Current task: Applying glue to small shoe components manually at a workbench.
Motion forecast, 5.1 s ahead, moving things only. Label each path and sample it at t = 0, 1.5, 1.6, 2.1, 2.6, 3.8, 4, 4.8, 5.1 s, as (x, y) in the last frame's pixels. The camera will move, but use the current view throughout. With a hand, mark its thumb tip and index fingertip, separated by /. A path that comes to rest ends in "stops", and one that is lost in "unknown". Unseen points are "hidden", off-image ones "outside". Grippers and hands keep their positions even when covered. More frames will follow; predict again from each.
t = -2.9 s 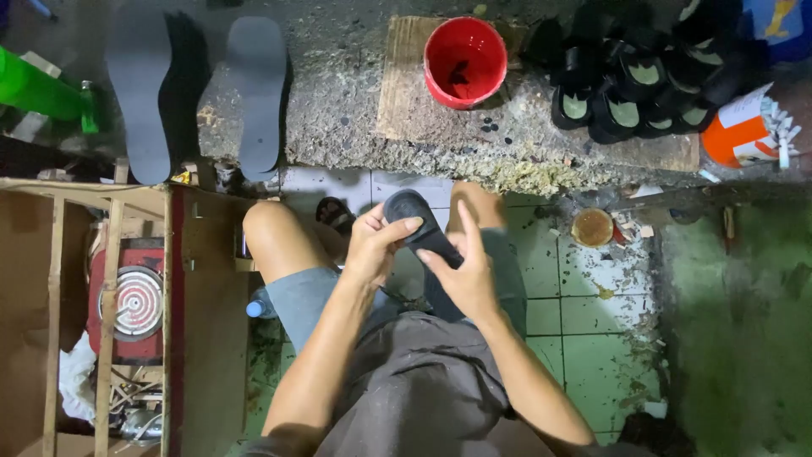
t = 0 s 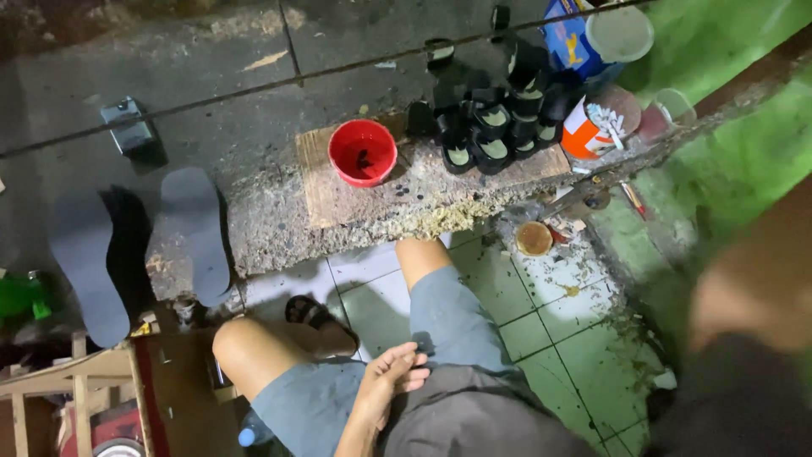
black heel block with pale green inset: (492, 119) (368, 310) (362, 311) (359, 293) (368, 298) (367, 299) (367, 309) (401, 306) (439, 287)
left hand: (409, 355)/(415, 348) (365, 325)/(357, 306) (366, 327)/(345, 308) (371, 308)/(321, 304) (377, 323)/(334, 308) (332, 319)/(356, 281) (330, 302)/(364, 309) (353, 288)/(387, 289) (242, 305)/(218, 270)
right hand: (805, 135)/(777, 104) (352, 154)/(373, 122) (365, 141)/(375, 137) (370, 310)/(340, 296) (357, 334)/(345, 282) (427, 382)/(366, 364) (388, 353)/(353, 318) (374, 339)/(389, 255) (417, 319)/(437, 234)

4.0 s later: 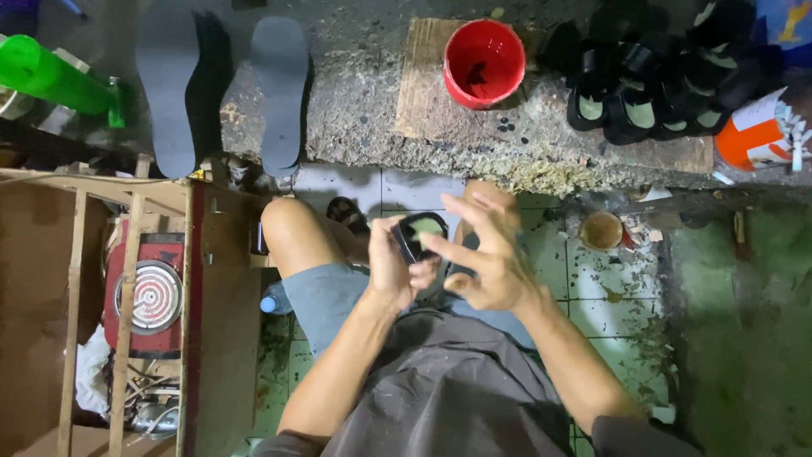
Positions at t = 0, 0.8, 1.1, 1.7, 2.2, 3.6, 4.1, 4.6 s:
black heel block with pale green inset: (421, 236) (451, 247) (496, 245) (498, 244) (449, 225) (439, 225) (434, 224) (432, 206)
dark grey rubber sole: (280, 91) (280, 91) (280, 91) (447, 249) (471, 250) (455, 250) (455, 247) (460, 265)
left hand: (399, 215)/(430, 236) (423, 211)/(453, 225) (305, 184)/(293, 139) (408, 214)/(406, 207) (455, 244)/(439, 203) (454, 231)/(444, 220) (446, 225)/(437, 220) (439, 201)/(435, 198)
right hand: (451, 292)/(423, 241) (432, 271)/(484, 191) (479, 268)/(540, 188) (499, 270)/(551, 207) (456, 239)/(499, 213) (441, 245)/(470, 218) (435, 249)/(472, 210) (467, 254)/(492, 212)

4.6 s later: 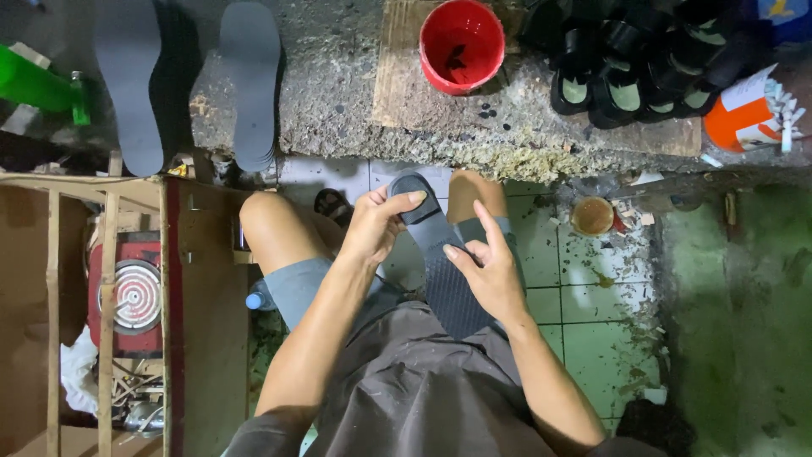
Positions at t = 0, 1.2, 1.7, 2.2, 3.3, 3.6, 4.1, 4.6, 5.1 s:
black heel block with pale green inset: hidden hidden hidden hidden (398, 233) (402, 227) (411, 216) (419, 225) (422, 238)
left hand: (421, 195)/(417, 192) (502, 250)/(509, 237) (429, 243)/(430, 243) (431, 251)/(433, 248) (399, 243)/(391, 221) (407, 245)/(393, 212) (430, 238)/(388, 209) (434, 256)/(400, 217) (416, 267)/(415, 214)

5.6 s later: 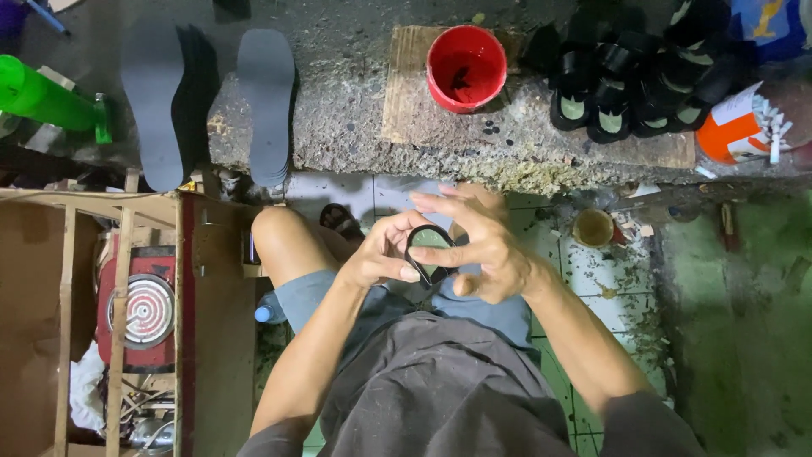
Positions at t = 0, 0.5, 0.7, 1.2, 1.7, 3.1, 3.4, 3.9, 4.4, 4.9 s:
black heel block with pale green inset: (429, 253) (420, 244) (423, 249) (425, 251) (498, 232) (429, 230) (423, 230) (420, 231) (418, 231) (417, 211)
dark grey rubber sole: (266, 104) (266, 104) (266, 104) (266, 104) (266, 104) (446, 256) (442, 254) (438, 255) (436, 255) (445, 267)
left hand: (416, 273)/(434, 234) (402, 217)/(426, 244) (408, 217)/(425, 246) (413, 207)/(433, 245) (292, 197)/(289, 170) (439, 246)/(428, 214) (433, 240)/(425, 218) (435, 238)/(425, 226) (433, 235)/(423, 228) (420, 206)/(419, 205)
right hand: (468, 303)/(412, 262) (432, 293)/(404, 237) (416, 296)/(396, 241) (427, 276)/(467, 185) (511, 252)/(529, 174) (437, 246)/(463, 215) (428, 249)/(459, 216) (430, 248)/(459, 220) (427, 251)/(455, 221) (447, 254)/(471, 211)

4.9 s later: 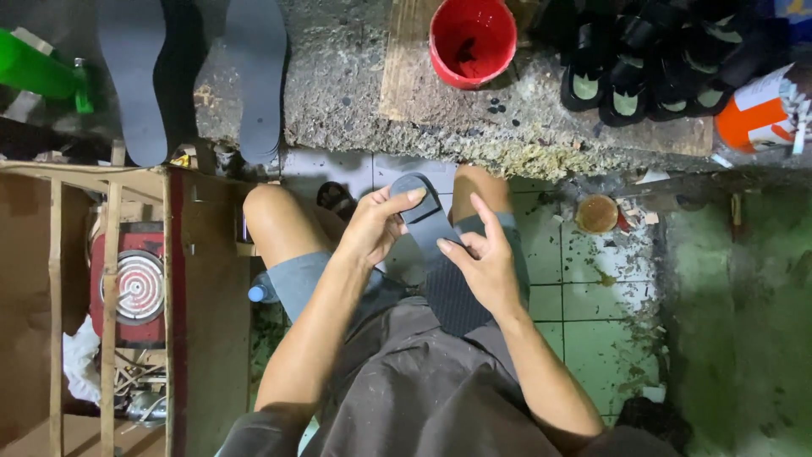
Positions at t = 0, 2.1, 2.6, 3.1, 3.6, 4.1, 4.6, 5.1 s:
black heel block with pale green inset: hidden hidden hidden hidden (424, 218) (405, 241) (411, 204) (430, 216)
left hand: (419, 193)/(417, 192) (436, 248)/(436, 249) (430, 257)/(434, 250) (443, 243)/(433, 258) (428, 240)/(398, 203) (411, 261)/(399, 230) (431, 229)/(388, 197) (443, 250)/(403, 212)

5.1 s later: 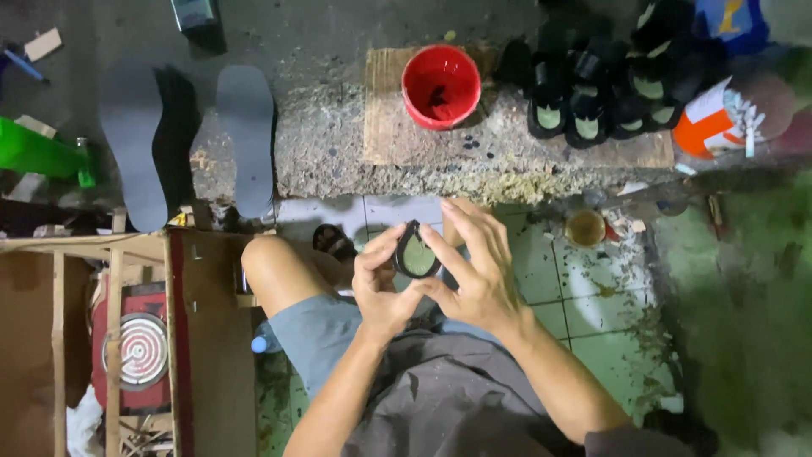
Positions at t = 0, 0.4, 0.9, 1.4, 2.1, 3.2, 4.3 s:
black heel block with pale green inset: (417, 251) (420, 257) (421, 263) (421, 271) (411, 265) (485, 270) (421, 256)
dark grey rubber sole: (246, 138) (246, 138) (246, 138) (246, 138) (246, 138) (310, 282) (444, 283)
left hand: (433, 282)/(393, 250) (433, 280)/(402, 246) (418, 290)/(409, 241) (399, 287)/(435, 245) (393, 241)/(417, 258) (311, 278)/(306, 272) (432, 279)/(408, 232)
right hand: (413, 290)/(417, 226) (420, 293)/(412, 238) (431, 321)/(399, 256) (462, 320)/(401, 281) (439, 335)/(396, 285) (467, 300)/(503, 216) (428, 278)/(466, 237)

